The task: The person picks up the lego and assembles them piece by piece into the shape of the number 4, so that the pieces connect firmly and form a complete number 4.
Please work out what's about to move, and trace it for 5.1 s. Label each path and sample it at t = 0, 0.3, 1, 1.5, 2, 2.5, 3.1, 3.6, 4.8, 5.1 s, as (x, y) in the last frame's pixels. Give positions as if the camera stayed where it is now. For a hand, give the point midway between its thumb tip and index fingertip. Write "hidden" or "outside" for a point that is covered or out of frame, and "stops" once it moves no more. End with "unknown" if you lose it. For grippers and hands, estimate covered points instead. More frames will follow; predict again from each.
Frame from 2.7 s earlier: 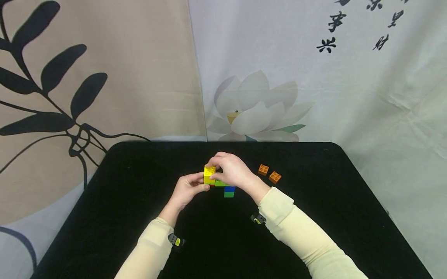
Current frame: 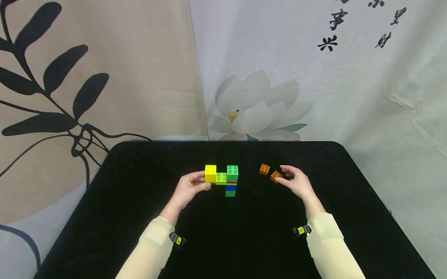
orange lego brick: (276, 177) (276, 177) (277, 176) (277, 177) (271, 170) (250, 165) (235, 166) stops
right hand: (274, 172) (275, 173) (273, 175) (273, 177) (267, 171) (247, 164) (231, 164) (229, 165) stops

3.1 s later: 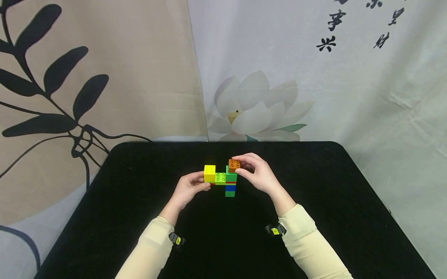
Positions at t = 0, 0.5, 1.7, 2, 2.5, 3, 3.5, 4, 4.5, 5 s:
right hand: (231, 164) (229, 166) (228, 168) (228, 168) (234, 170) (250, 171) (259, 167) stops

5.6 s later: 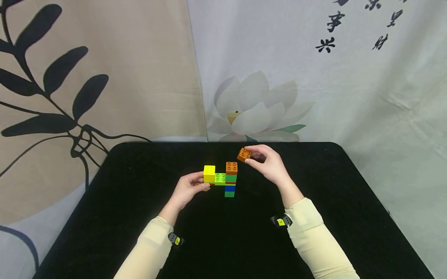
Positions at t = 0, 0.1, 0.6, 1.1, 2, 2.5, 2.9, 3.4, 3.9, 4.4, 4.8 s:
orange lego brick: (244, 155) (239, 155) (216, 162) (209, 166) (210, 168) (209, 168) (210, 167) (209, 168) (209, 168) (209, 168) (212, 164)
right hand: (242, 155) (237, 154) (213, 162) (206, 166) (206, 169) (207, 168) (210, 165) (230, 166) (230, 176) (231, 177) (234, 177)

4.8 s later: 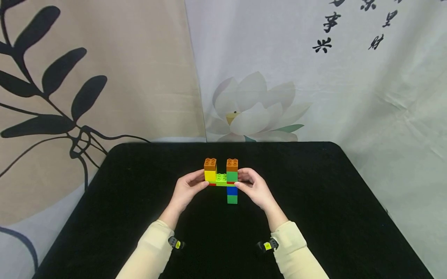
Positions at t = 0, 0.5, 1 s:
multicolored lego assembly: (223, 182) (230, 185) (232, 187)
orange lego brick: (210, 164) (218, 163) (220, 167)
left hand: (203, 176) (210, 175) (212, 178)

